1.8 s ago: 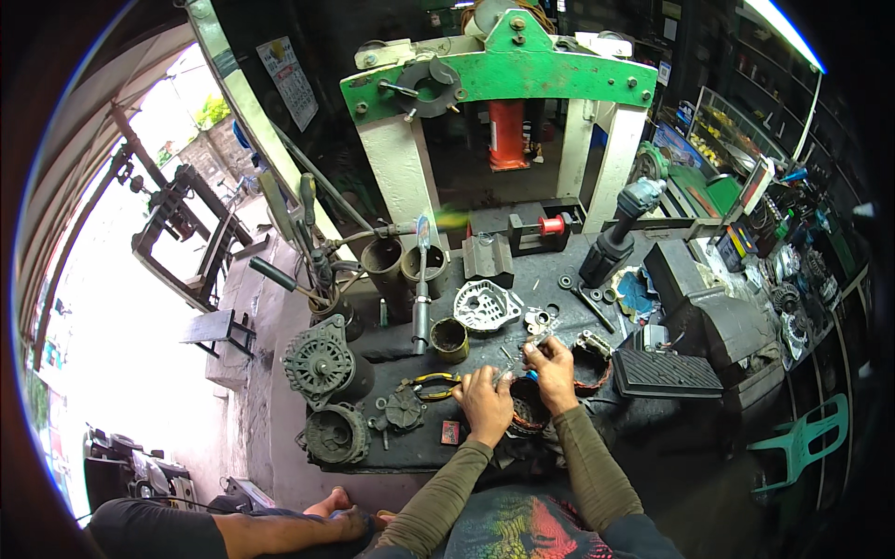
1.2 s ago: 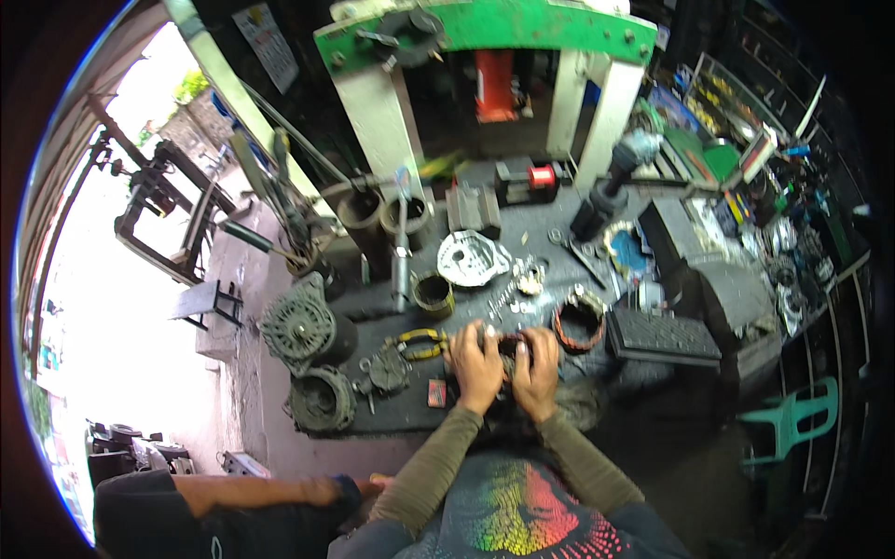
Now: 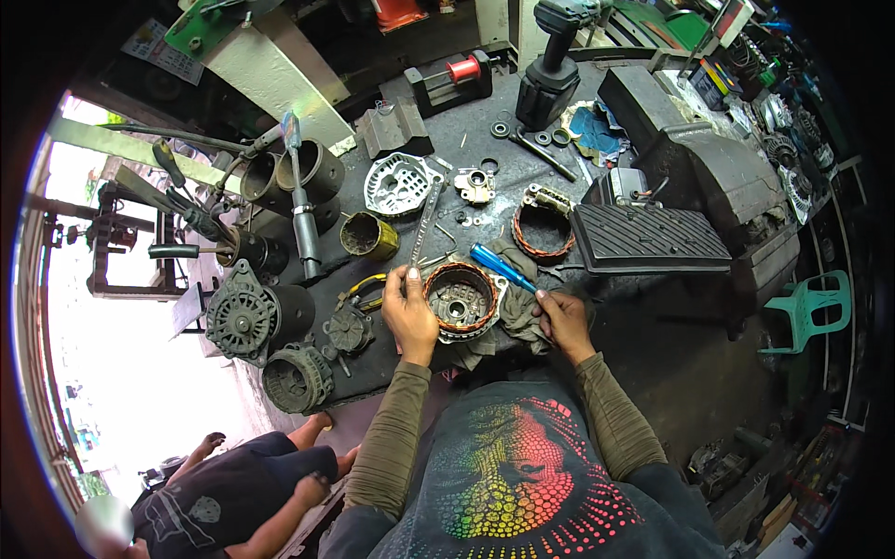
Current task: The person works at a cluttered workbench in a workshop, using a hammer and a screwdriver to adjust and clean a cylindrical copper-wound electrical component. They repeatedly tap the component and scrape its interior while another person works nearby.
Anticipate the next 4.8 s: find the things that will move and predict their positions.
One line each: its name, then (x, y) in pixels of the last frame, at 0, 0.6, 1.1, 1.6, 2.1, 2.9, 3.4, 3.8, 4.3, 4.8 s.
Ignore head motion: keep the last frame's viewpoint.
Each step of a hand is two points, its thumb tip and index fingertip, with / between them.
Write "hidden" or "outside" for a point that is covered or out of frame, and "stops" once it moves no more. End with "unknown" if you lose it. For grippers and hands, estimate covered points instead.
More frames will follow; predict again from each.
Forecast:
blue-handled screwdriver: (509, 273) (509, 272) (511, 272) (509, 272) (509, 271) (526, 249) (529, 249) (527, 253) (524, 239) (528, 242)
long silver solder stick: (425, 226) (430, 224) (429, 225) (429, 225) (428, 227) (448, 218) (453, 214) (448, 225) (453, 212) (451, 215)
left hand: (411, 271)/(414, 273) (417, 262)/(419, 267) (416, 264)/(419, 268) (415, 265)/(419, 269) (416, 269)/(417, 272) (436, 254)/(433, 256) stops
right hand: (539, 291)/(535, 314) (541, 289)/(539, 313) (542, 289)/(539, 312) (542, 289)/(539, 312) (542, 290)/(538, 312) (560, 272)/(556, 293) (555, 268)/(553, 287) stops

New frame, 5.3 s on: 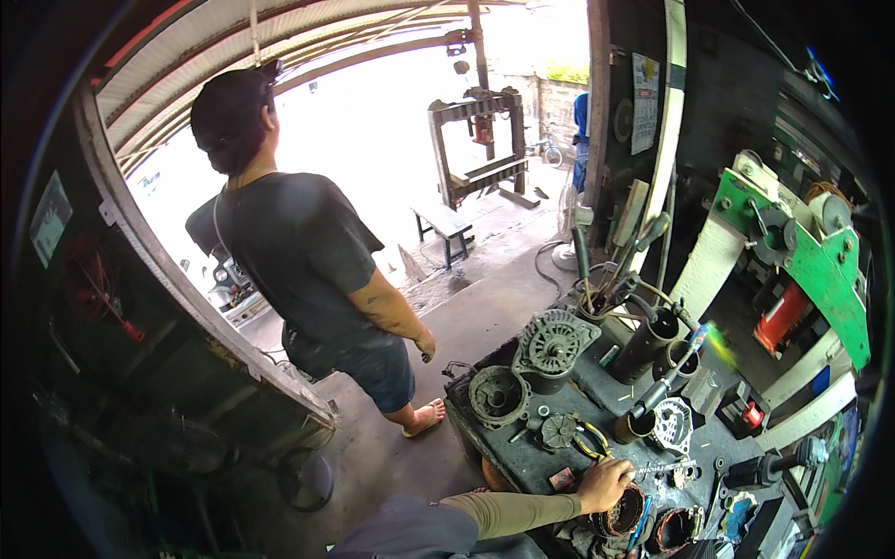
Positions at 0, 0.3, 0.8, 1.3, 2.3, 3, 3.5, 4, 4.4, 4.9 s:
blue-handled screwdriver: (640, 524) (637, 527) (635, 527) (631, 524) hidden (634, 523) (632, 524) (646, 517) (653, 509) (653, 509)
long silver solder stick: (660, 470) (655, 469) (648, 470) (649, 462) (648, 459) (647, 459) (645, 461) (641, 467) (645, 471) (649, 475)
large hammer-like soldering iron: (670, 376) (670, 376) (670, 376) (670, 376) (670, 376) (670, 376) (670, 376) (670, 376) (669, 376) (705, 396)
left hand: (631, 474)/(628, 470) (628, 476)/(625, 471) (625, 476)/(623, 470) (622, 470)/(618, 468) (620, 468)/(615, 466) (618, 467)/(613, 467) (619, 469)/(614, 467) (622, 472)/(617, 470) (608, 482)/(612, 472) (625, 478)/(623, 475)

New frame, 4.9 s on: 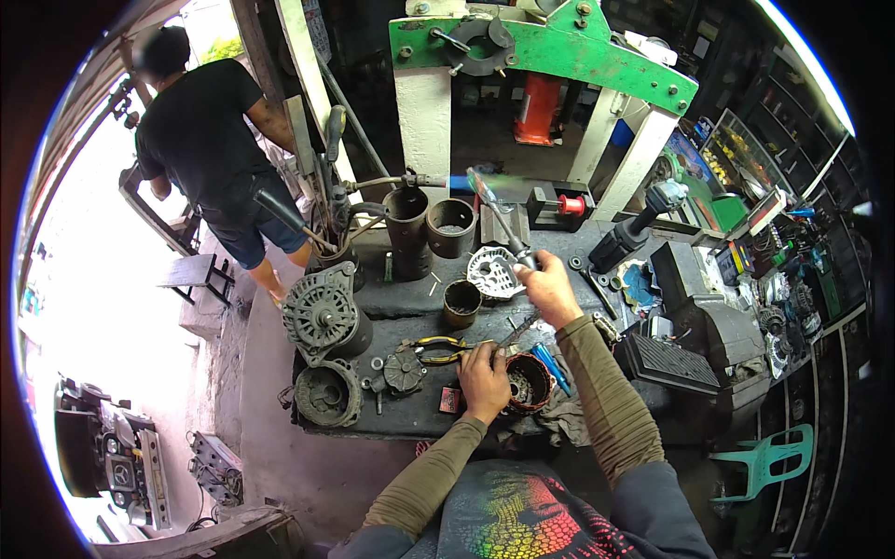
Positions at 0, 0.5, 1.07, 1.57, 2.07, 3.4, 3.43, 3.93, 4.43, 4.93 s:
long silver solder stick: (520, 330) (536, 333) hidden hidden (543, 325) (527, 339) (532, 334) (523, 328) stops
large hammer-like soldering iron: (506, 231) (544, 236) (468, 300) (465, 297) (551, 291) (454, 240) stops
right hand: (511, 266)/(519, 268) (557, 255)/(579, 250) (476, 311)/(482, 304) (479, 298)/(486, 297) (568, 307)/(574, 318) (530, 338)/(523, 336) (553, 353)/(545, 356) (552, 405)/(547, 412) (557, 418)/(560, 416) (555, 417)/(558, 414)

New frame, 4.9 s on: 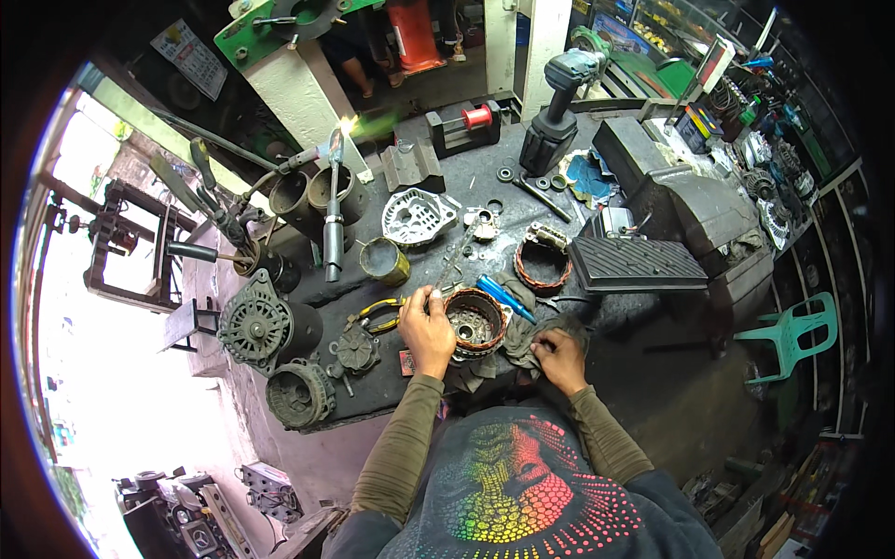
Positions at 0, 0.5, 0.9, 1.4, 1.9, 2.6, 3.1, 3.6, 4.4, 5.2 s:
blue-handled screwdriver: (508, 300) (501, 293) hidden hidden hidden (485, 285) (508, 301) stops
long silver solder stick: (454, 260) (459, 251) (459, 253) (465, 246) (455, 250) (458, 253) (448, 261) (444, 262) (440, 278) (438, 279)
left hand: (435, 294)/(432, 292) (443, 284)/(439, 282) (442, 285)/(439, 284) (444, 282)/(440, 282) (441, 286)/(438, 285) (442, 289)/(438, 286) (430, 300)/(429, 298) (421, 306)/(420, 303) (420, 319)/(422, 316) (424, 320)/(424, 317)
right hand: (534, 347)/(537, 342) (495, 298)/(504, 279) (470, 309)/(481, 289) (470, 307)/(479, 286) (471, 312)/(477, 291) (490, 309)/(490, 289) (530, 332)/(537, 329) (532, 350)/(536, 347) (531, 336)/(537, 343) (533, 337)/(541, 343)

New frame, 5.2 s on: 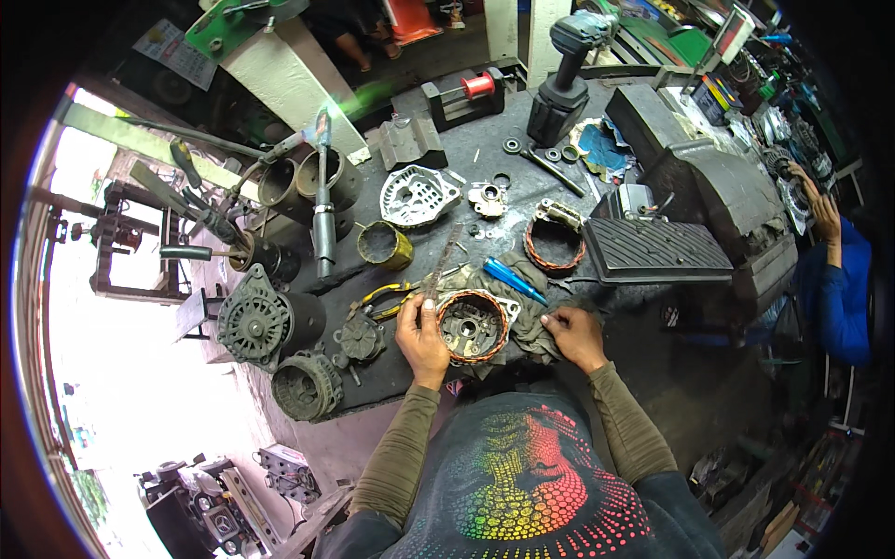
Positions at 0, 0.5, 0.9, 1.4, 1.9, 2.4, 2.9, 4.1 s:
left hand: (429, 304)/(430, 301) (444, 292)/(441, 285) (440, 293)/(436, 290) (438, 292)/(437, 289) (438, 290)/(438, 289) (449, 289)/(447, 283) (461, 286)/(459, 278) (462, 290)/(461, 281)
right hand: (545, 319)/(553, 325) (556, 311)/(565, 314) (548, 317)/(556, 313) (546, 315)/(555, 317) (548, 315)/(557, 318) (318, 256)/(312, 241) (249, 191)/(242, 176) (248, 146)/(263, 140)

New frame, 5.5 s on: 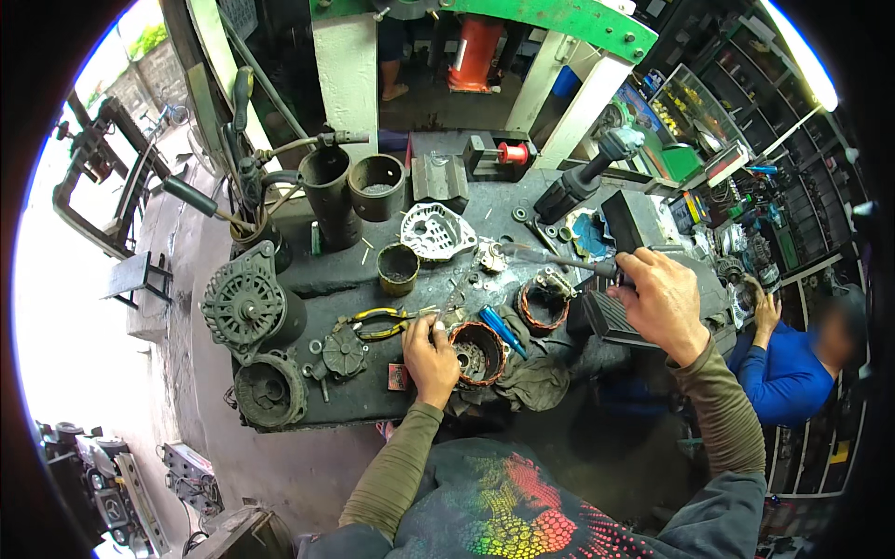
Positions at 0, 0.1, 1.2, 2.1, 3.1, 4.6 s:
long silver solder stick: (454, 303) (453, 302) (444, 282) (433, 277) stops
large hammer-like soldering iron: (576, 263) (576, 262) (582, 286) (528, 326) (514, 323) (512, 319)
left hand: (438, 327)/(435, 321) (437, 326)/(435, 320) (432, 316)/(430, 314) (425, 318)/(425, 317) stops
right hand: (612, 293)/(626, 273) (611, 293)/(626, 272) (625, 310)/(627, 281) (557, 328)/(543, 312) (540, 323)/(532, 311) (537, 312)/(536, 304)

